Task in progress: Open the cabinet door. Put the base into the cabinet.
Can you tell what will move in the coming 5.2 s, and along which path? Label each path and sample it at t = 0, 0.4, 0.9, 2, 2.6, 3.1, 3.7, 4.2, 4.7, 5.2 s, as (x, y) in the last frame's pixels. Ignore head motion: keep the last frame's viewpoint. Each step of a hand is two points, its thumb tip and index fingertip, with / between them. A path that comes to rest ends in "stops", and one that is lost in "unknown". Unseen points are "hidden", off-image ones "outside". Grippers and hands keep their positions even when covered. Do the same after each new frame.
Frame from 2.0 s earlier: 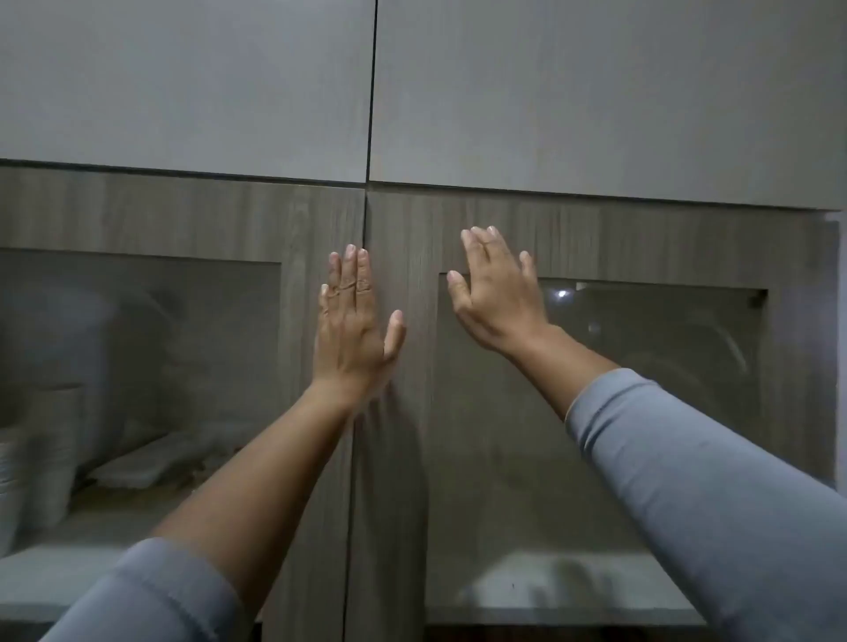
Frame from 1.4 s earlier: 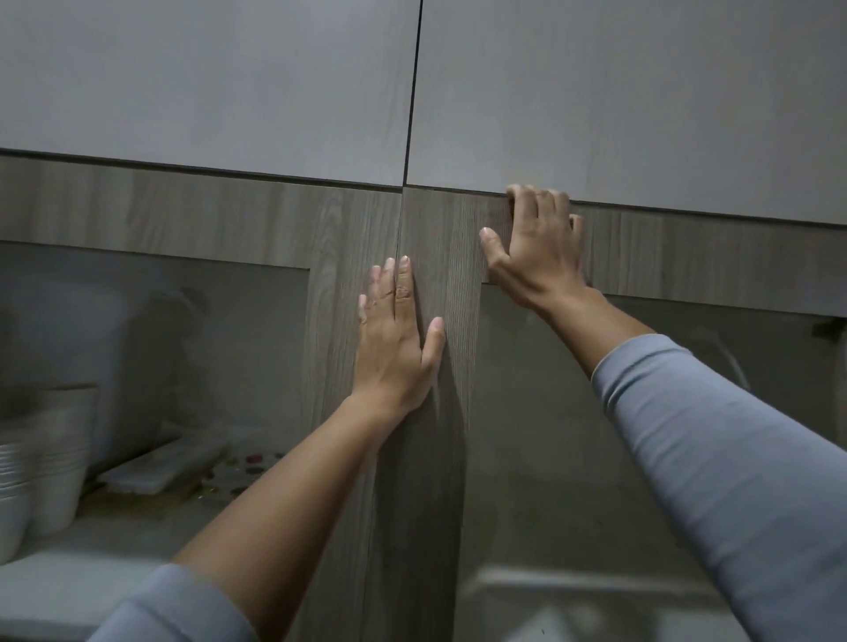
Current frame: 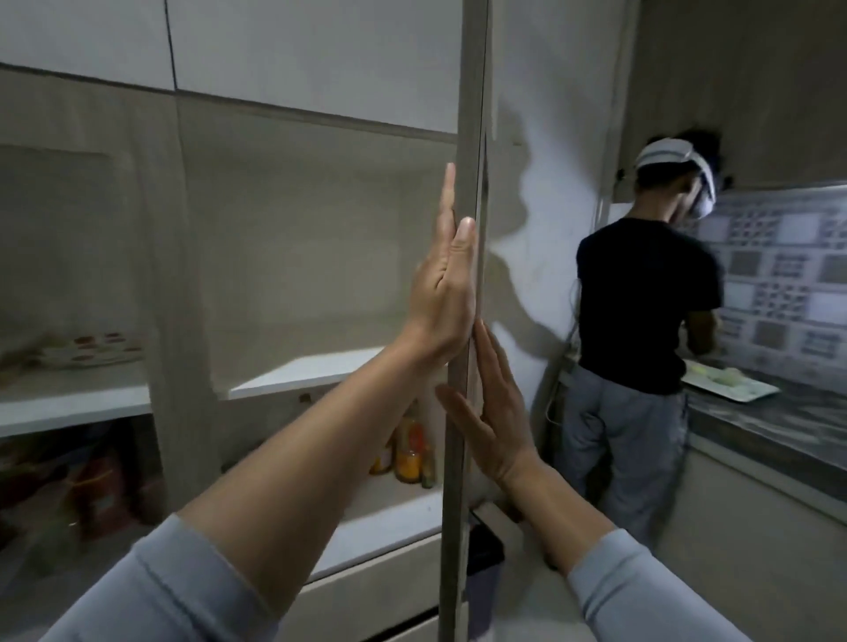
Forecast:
wood-framed glass cabinet door: (466, 384) (542, 378) (575, 383) (510, 440) stops
left hand: (461, 221)/(441, 173) (683, 277)/(635, 220) (826, 333)/(797, 277) (638, 336)/(604, 316) (194, 433)/(163, 422) outside outside outside outside outside
right hand: (442, 376)/(469, 318) (620, 401)/(618, 384) (808, 408)/(786, 396) (724, 385)/(703, 368) (320, 414)/(309, 405) outside outside outside outside outside

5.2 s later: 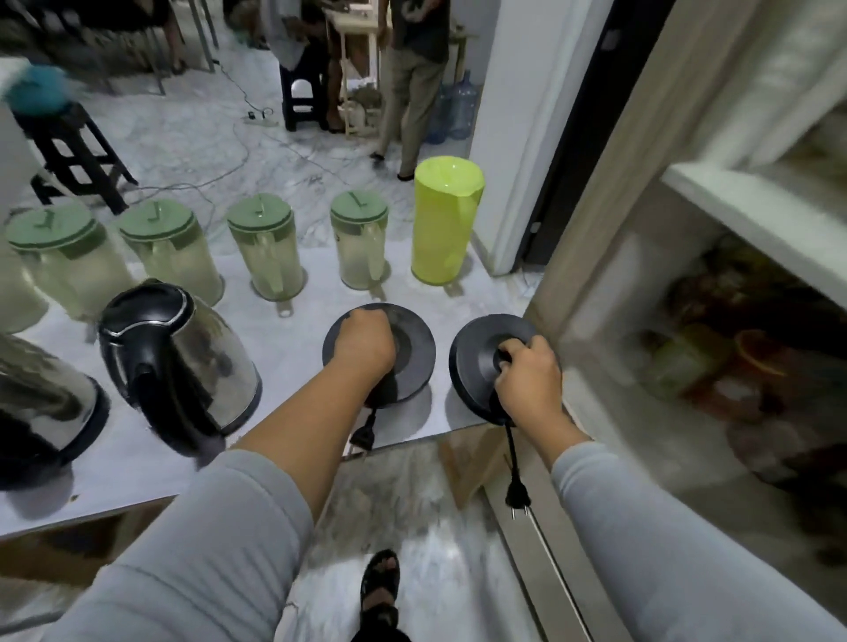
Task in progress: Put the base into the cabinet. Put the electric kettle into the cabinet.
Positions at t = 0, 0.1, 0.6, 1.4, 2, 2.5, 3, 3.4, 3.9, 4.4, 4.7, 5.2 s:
round black kettle base: (381, 353) (401, 359) (524, 344) outside hidden hidden hidden hidden hidden hidden hidden hidden
round black kettle base: (500, 368) (535, 382) (773, 454) hidden hidden hidden hidden hidden hidden hidden hidden hidden
left hand: (380, 339)/(375, 331) (404, 342)/(396, 330) (540, 321)/(523, 304) unknown
right hand: (507, 364)/(502, 351) (545, 377)/(538, 359) (842, 455)/(816, 396) unknown

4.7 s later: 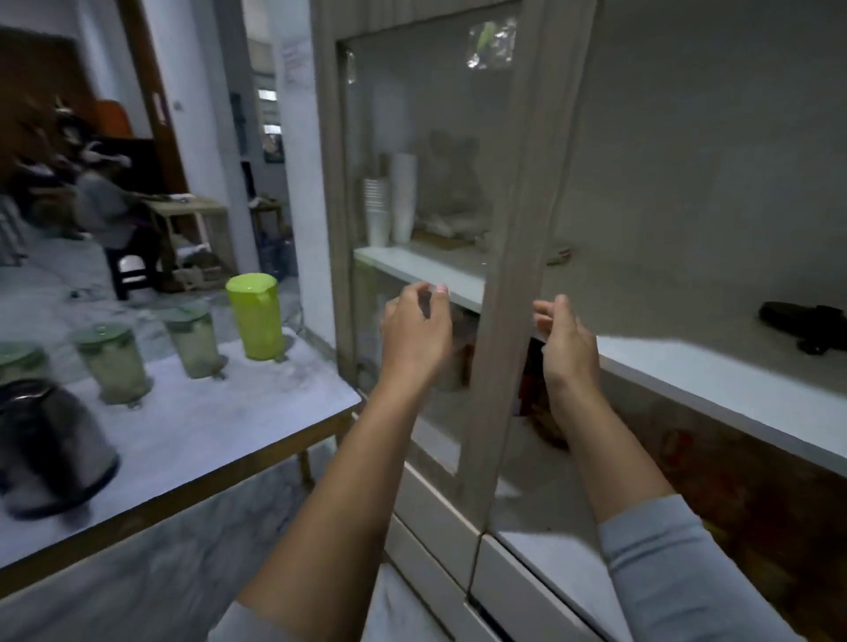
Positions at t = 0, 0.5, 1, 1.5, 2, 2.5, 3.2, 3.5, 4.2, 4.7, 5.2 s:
steel electric kettle: hidden outside outside outside outside outside (103, 370) (293, 378) (699, 186) (811, 193) outside
steel electric kettle: (50, 447) (50, 447) (50, 447) (36, 453) (31, 447) (79, 409) (327, 514) (589, 598) outside outside outside
left hand: (442, 283)/(432, 281) outside outside outside outside outside (163, 335)/(177, 358) (346, 341)/(347, 371) (740, 161)/(708, 199) outside/(818, 195) outside
right hand: (567, 296)/(532, 304) (120, 335)/(94, 355) outside outside/(8, 447) outside outside/(3, 401) (284, 480)/(296, 501) (519, 542)/(548, 568) outside outside outside

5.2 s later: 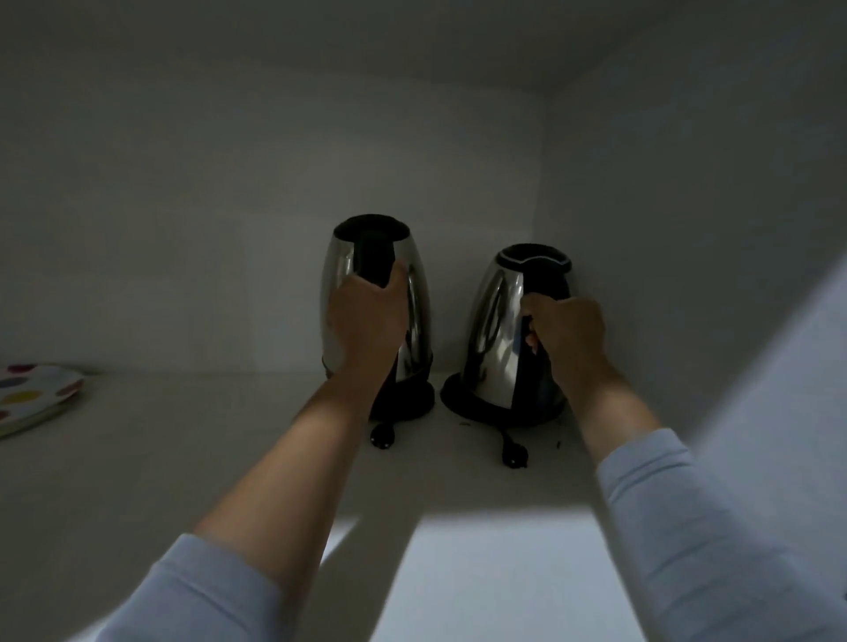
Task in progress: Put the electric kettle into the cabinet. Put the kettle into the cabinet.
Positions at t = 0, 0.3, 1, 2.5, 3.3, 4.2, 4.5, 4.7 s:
steel electric kettle: (376, 307) (386, 320) (390, 327) (362, 341) stops
steel electric kettle: (519, 331) (507, 331) (494, 335) (491, 341) stops
left hand: (399, 254)/(390, 299) (407, 264)/(401, 304) (419, 274)/(413, 302) unknown
right hand: (521, 300)/(527, 322) (512, 301)/(519, 318) (507, 296)/(520, 307) outside unknown

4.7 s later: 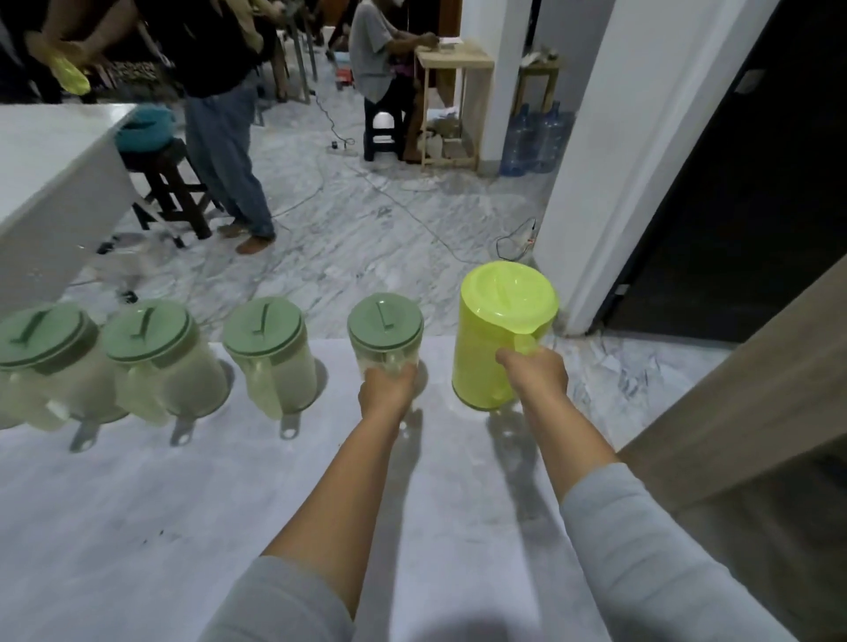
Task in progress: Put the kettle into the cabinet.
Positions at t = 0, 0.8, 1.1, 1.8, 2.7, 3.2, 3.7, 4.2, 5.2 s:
lime yellow plastic pitcher: (502, 335) (498, 366) (503, 428) hidden hidden hidden hidden hidden hidden
clear pitcher with green lid: (386, 344) (370, 337) (330, 362) outside hidden hidden hidden hidden hidden
left hand: (411, 358)/(388, 373) (338, 278)/(357, 327) (252, 306)/(289, 358) unknown
right hand: (502, 352)/(506, 354) (529, 320)/(524, 335) (542, 404)/(530, 413) unknown

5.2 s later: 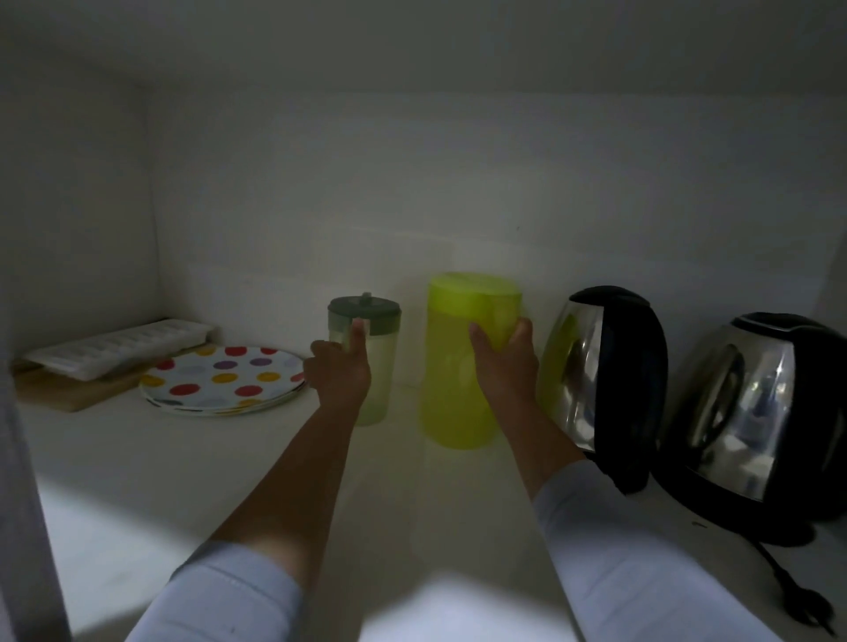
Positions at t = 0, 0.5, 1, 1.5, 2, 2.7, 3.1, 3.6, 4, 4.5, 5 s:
left hand: (355, 317)/(332, 353) (339, 356)/(358, 359) outside/(352, 599) unknown
right hand: (476, 322)/(504, 321) (553, 357)/(564, 347) outside unknown

